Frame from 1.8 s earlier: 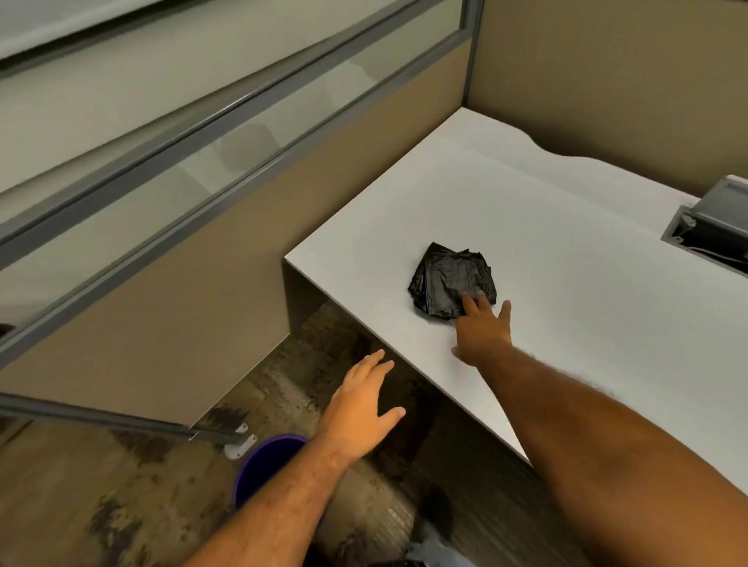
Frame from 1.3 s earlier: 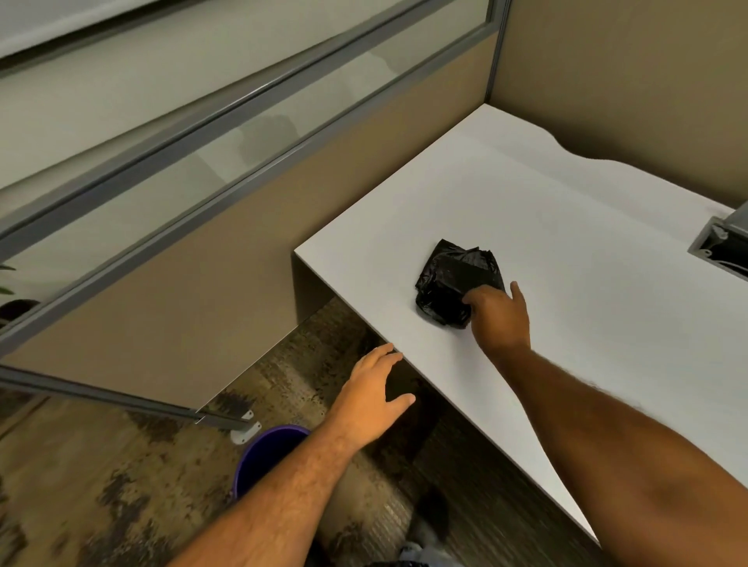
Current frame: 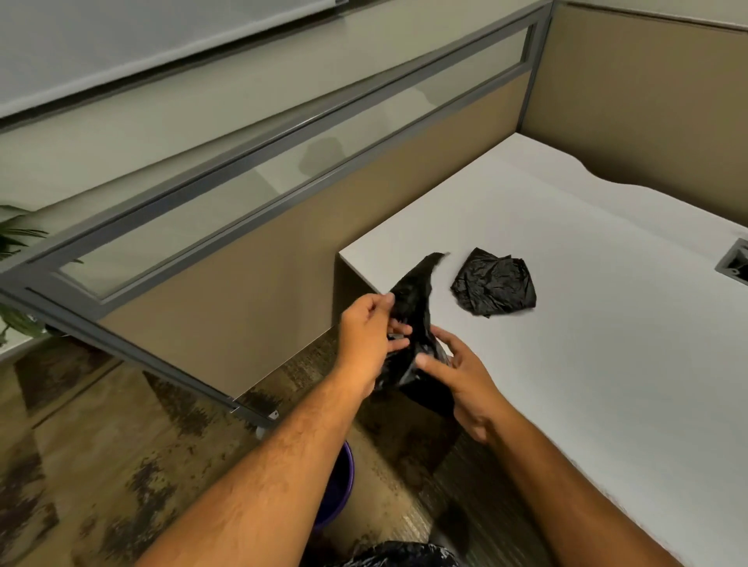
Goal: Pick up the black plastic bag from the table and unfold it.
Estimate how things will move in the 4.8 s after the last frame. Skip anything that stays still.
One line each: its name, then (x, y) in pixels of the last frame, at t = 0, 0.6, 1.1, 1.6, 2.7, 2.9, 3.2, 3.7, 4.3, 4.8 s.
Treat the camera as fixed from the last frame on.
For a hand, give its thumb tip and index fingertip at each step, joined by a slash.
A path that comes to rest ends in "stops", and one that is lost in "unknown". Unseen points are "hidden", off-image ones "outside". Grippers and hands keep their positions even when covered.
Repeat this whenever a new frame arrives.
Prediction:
black plastic bag: (413, 333) (304, 390) (247, 406) (290, 420) (319, 543) (285, 535) (216, 509) (198, 472) (161, 476) (184, 475)
left hand: (383, 305)/(394, 309) (274, 341)/(289, 348) (194, 386)/(227, 397) (230, 346)/(260, 348) (230, 477)/(245, 488) (192, 436)/(216, 446) (59, 434)/(90, 454) (123, 454)/(135, 437) (130, 446)/(147, 450) (120, 425)/(102, 421)
right hand: (418, 352)/(417, 334) (275, 349)/(303, 334) (241, 392)/(273, 404) (266, 479)/(318, 417) (296, 519)/(301, 525) (275, 536)/(291, 563) (192, 520)/(208, 516) (259, 534)/(255, 538) (137, 525)/(140, 513) (257, 469)/(247, 468)

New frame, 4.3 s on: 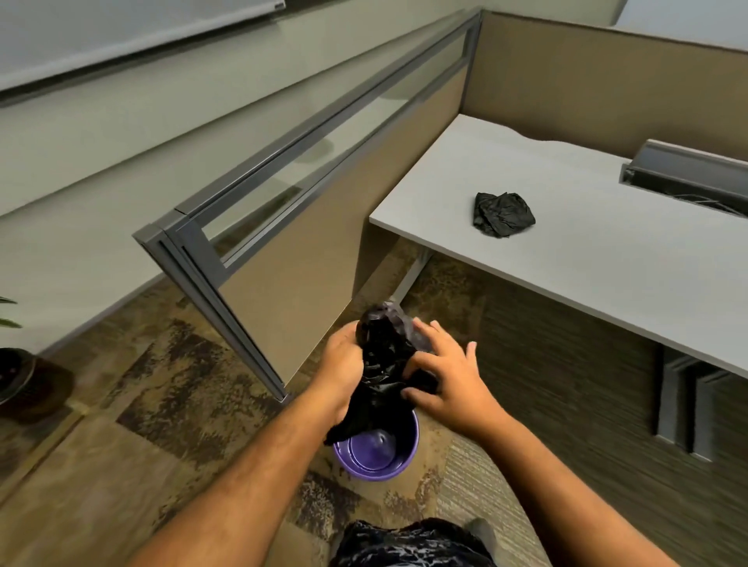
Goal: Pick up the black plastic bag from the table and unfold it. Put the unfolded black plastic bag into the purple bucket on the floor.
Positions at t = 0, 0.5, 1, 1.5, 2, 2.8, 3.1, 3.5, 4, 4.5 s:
black plastic bag: (381, 368) (387, 371) (391, 373) (418, 398) (389, 408) (377, 413) (377, 407) (374, 417) (371, 435) (366, 429)
left hand: (372, 335)/(388, 333) (334, 337)/(309, 343) (294, 368)/(302, 360) (341, 363)/(347, 376) (321, 403)/(329, 399) (345, 418)/(344, 389) (335, 398)/(339, 392) (330, 428)/(329, 404) (332, 473)/(328, 470) (332, 481)/(332, 473)
right hand: (403, 390)/(403, 380) (471, 324)/(470, 321) (483, 359)/(477, 316) (479, 374)/(483, 365) (454, 409)/(449, 399) (418, 422)/(420, 394) (417, 415)/(415, 387) (418, 442)/(413, 411) (408, 469)/(415, 467) (411, 462)/(413, 459)

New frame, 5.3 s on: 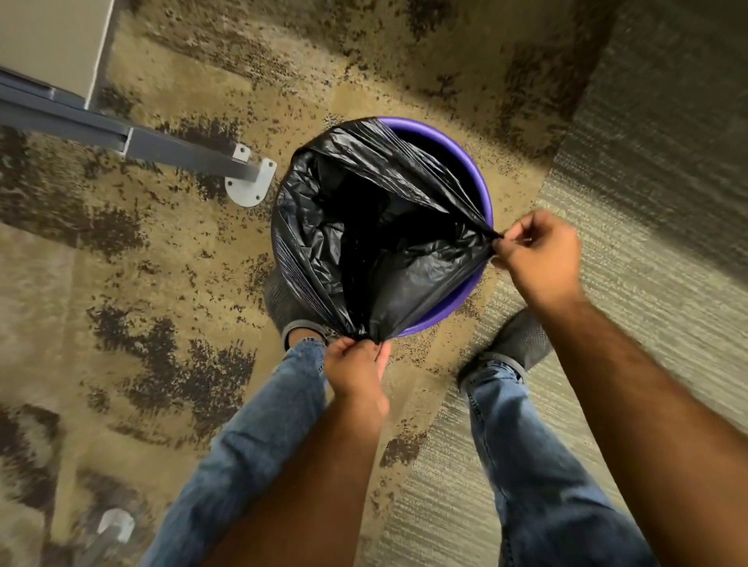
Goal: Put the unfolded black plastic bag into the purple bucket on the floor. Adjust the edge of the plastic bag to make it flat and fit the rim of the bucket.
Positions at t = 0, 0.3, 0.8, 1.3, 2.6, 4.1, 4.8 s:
black plastic bag: (372, 229) (358, 185) (322, 204) (329, 200) (323, 224) (326, 244) (334, 229)
left hand: (374, 350)/(359, 339) (347, 308)/(341, 298) (318, 305)/(327, 316) (340, 291)/(351, 294) (356, 324)/(356, 313) (439, 343)/(435, 346) (310, 114)/(307, 115)
right hand: (502, 251)/(508, 241) (476, 199)/(453, 163) (421, 209)/(395, 183) (436, 148)/(440, 145) (433, 211)/(430, 200) (422, 181)/(420, 170) (411, 145)/(402, 133)

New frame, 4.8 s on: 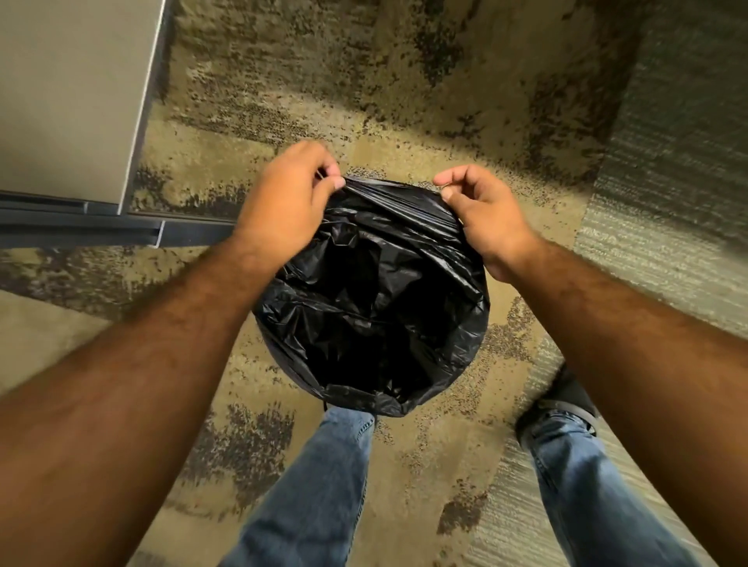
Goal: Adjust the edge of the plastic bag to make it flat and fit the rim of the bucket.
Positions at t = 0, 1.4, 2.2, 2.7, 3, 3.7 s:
black plastic bag: (372, 295) (376, 297) (362, 270) (368, 295) (364, 300) (663, 179)
purple bucket: (372, 297) (372, 297) (372, 297) (372, 297) (371, 312) outside
left hand: (338, 183)/(335, 184) (276, 264)/(301, 267) (292, 343)/(297, 329) (234, 334)/(258, 332) (265, 350)/(258, 323) (530, 210)/(518, 167)
right hand: (446, 197)/(435, 187) (463, 244)/(459, 248) (462, 310)/(455, 313) (497, 289)/(481, 291) (461, 351)/(474, 316) outside

